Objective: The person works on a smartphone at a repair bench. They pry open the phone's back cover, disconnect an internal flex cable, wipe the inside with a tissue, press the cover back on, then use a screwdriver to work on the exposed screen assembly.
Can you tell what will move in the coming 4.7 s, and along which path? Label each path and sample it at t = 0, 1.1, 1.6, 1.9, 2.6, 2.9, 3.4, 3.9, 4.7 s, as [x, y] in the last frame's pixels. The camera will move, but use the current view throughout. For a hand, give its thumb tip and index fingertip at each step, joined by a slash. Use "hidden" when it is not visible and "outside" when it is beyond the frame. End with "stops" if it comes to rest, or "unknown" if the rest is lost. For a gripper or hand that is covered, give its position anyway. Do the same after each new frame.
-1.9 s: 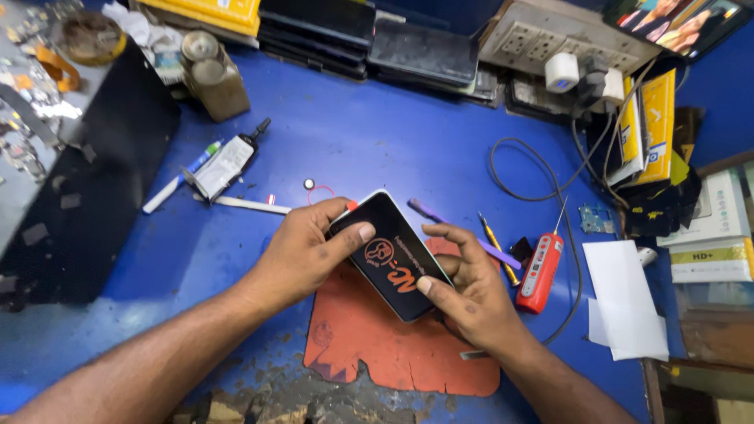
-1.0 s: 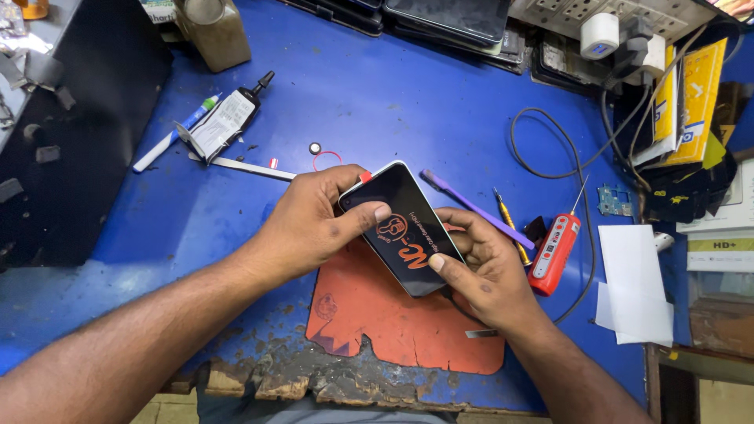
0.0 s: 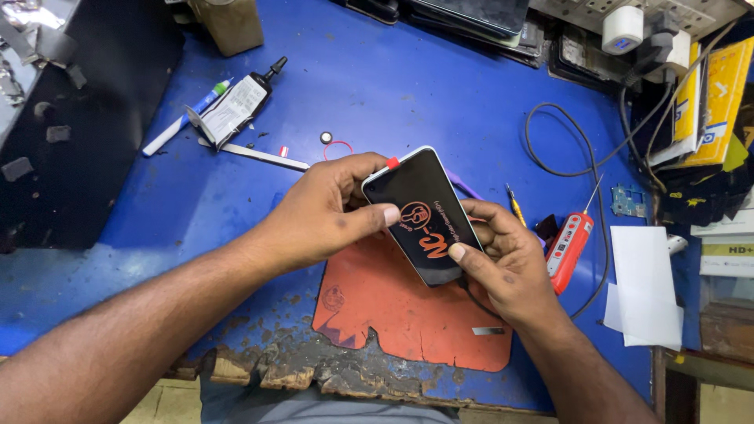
black phone display panel with orange logo: [424, 218] [415, 224] [412, 253] [414, 253] [416, 251] [411, 256] [412, 254] [409, 255] [575, 271]
phone body with silver inner frame: [425, 218] [415, 224] [411, 252] stops
left hand: [396, 216]/[406, 189] [386, 213]/[399, 190] [385, 238]/[398, 217] [386, 241]/[393, 224] [390, 231]/[396, 216] [376, 220]/[360, 223] [367, 232]/[349, 235] [367, 233]/[348, 235] [352, 165]/[345, 165]
right hand: [455, 248]/[452, 206] [456, 252]/[449, 212] [450, 266]/[433, 230] [447, 269]/[438, 226] [427, 298]/[438, 217] [427, 303]/[435, 224] [423, 301]/[431, 224] [424, 305]/[426, 216] [524, 321]/[551, 239]

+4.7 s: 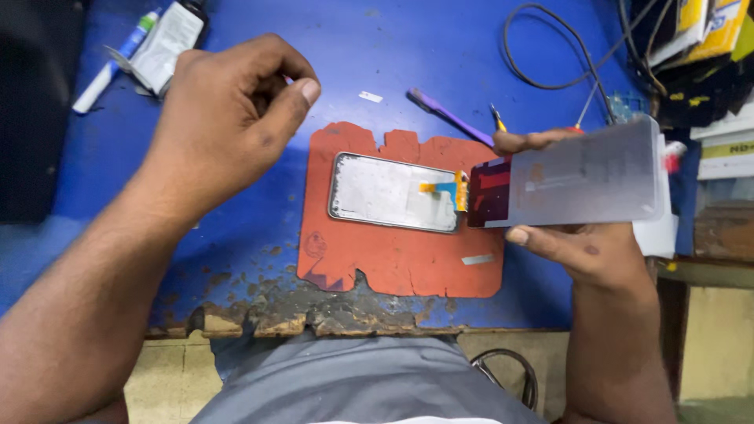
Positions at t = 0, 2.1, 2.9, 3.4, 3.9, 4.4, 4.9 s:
black phone display panel with orange logo: [563, 179] [530, 210] stops
white tissue: hidden hidden hidden [421, 264] [391, 243] [401, 269] [393, 252]
right hand: [509, 234]/[536, 146] [623, 211]/[588, 201] [557, 391]/[567, 355] [459, 254]/[466, 218] [422, 282]/[427, 230] [428, 265]/[411, 259] [429, 257]/[428, 212]

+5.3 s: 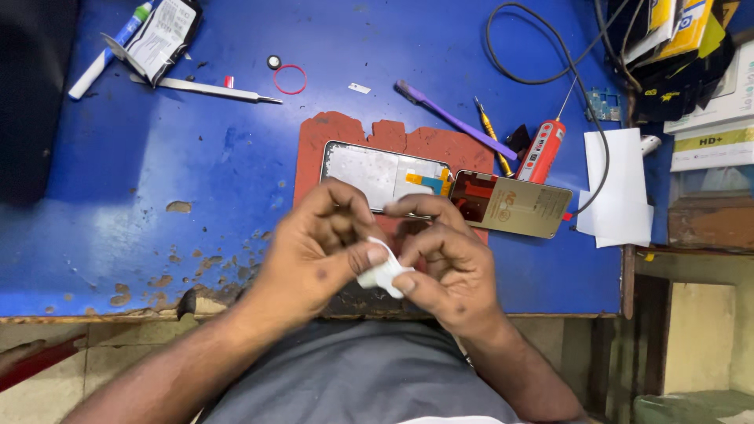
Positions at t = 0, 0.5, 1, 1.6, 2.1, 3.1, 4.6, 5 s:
white tissue: [384, 270] [381, 207] [317, 184] stops
left hand: [379, 251]/[367, 222] [328, 257]/[328, 239] [292, 236]/[295, 178] [287, 240]/[298, 171] [281, 239]/[295, 171] [280, 238]/[296, 173] [276, 229]/[298, 171] [276, 232]/[294, 170]
right hand: [399, 279]/[406, 266] [383, 209]/[387, 199] [327, 195]/[316, 176] [332, 192]/[317, 171] [327, 195]/[313, 170] stops

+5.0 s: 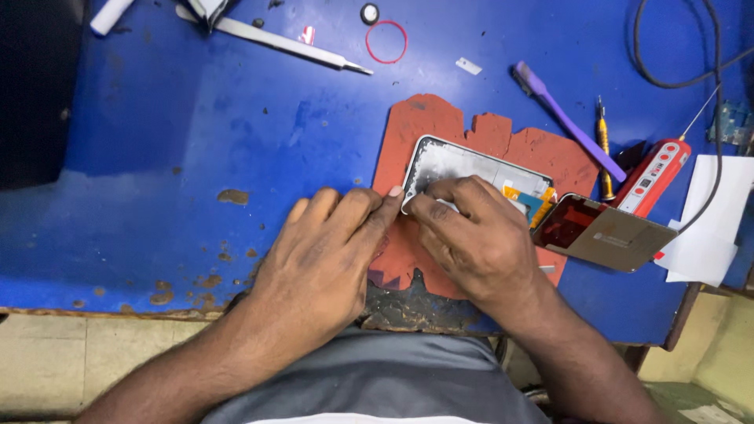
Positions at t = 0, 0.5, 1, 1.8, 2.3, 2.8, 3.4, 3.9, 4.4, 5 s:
black phone display panel with orange logo: [604, 233] [604, 233] [604, 233] [604, 233] [604, 233] [607, 247] [648, 273] [668, 290] [678, 277] [673, 277]
white tissue: [411, 205] [412, 205] [512, 200] [510, 322] [486, 133] hidden hidden hidden hidden hidden
red translucent protective film: [569, 221] [569, 221] [569, 221] [569, 221] [569, 221] [565, 230] [588, 250] [604, 255] [606, 258] [551, 157]
left hand: [357, 259]/[392, 191] [355, 263]/[392, 194] [364, 254]/[395, 191] [474, 352]/[509, 323] [430, 158]/[457, 158] [486, 76]/[508, 68] [615, 222]/[623, 216] [620, 227]/[626, 216] [574, 259]/[586, 251] unknown
right hand: [420, 223]/[415, 198] [422, 223]/[414, 198] [521, 193]/[529, 191] [514, 327]/[543, 319] [632, 295]/[684, 284] [609, 283]/[692, 244] [650, 317]/outside [645, 334]/[730, 266] [664, 318]/[745, 253] [660, 325]/[741, 249]

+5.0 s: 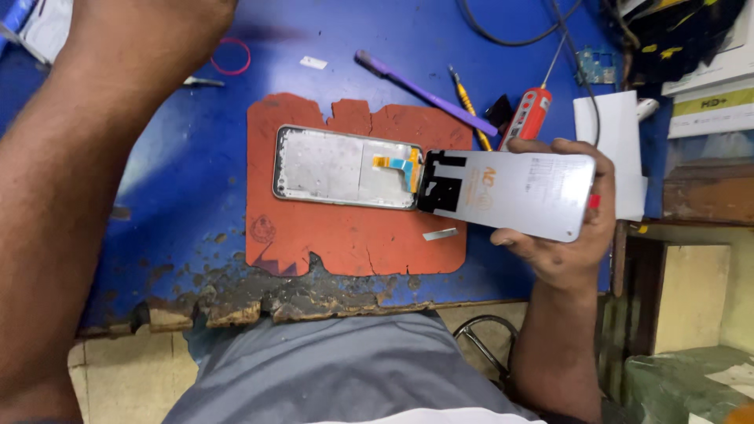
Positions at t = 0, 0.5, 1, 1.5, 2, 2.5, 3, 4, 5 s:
black phone display panel with orange logo: [507, 192] [500, 184] [493, 183] [460, 158] [278, 99] [265, 99] [255, 98] [324, 150] [507, 188]
red translucent protective film: [332, 97] [218, 3] [218, 3] [218, 3] [218, 3] [218, 3] [218, 3] [218, 3] hidden
right hand: [499, 238]/[560, 152] [495, 230]/[554, 143] [484, 231]/[542, 136] [423, 235]/[504, 94] [349, 242]/[358, 190] [409, 212]/[427, 166] [396, 191]/[403, 146] [419, 193]/[444, 148] [429, 220]/[465, 136]

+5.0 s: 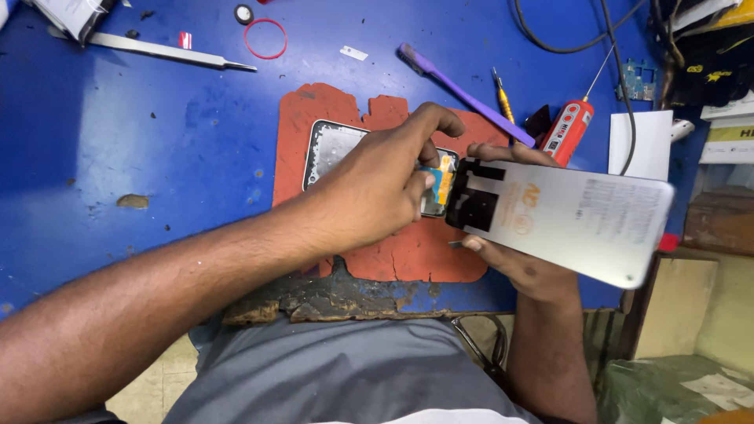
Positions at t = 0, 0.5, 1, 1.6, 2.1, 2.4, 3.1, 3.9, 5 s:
black phone display panel with orange logo: [554, 217] [517, 207] [520, 191] [469, 186] [407, 172] [393, 174] [382, 172] [379, 168] [414, 34]
phone body with silver inner frame: [344, 155] [344, 155] [344, 155] [344, 155] [344, 155] [344, 155] [344, 155] [344, 155] [422, 33]
left hand: [421, 175]/[454, 130] [427, 162]/[443, 118] [434, 163]/[438, 109] [419, 166]/[430, 111] [380, 118]/[405, 63] [351, 230]/[393, 121] [336, 210]/[371, 122] [330, 181]/[358, 77] [366, 37]/outside
right hand: [467, 240]/[515, 158] [439, 234]/[476, 147] [435, 227]/[455, 162] [423, 229]/[467, 152] [418, 221]/[473, 132] [422, 224]/[475, 134] [424, 224]/[440, 165] [430, 206]/[434, 177] [458, 126]/[467, 102]

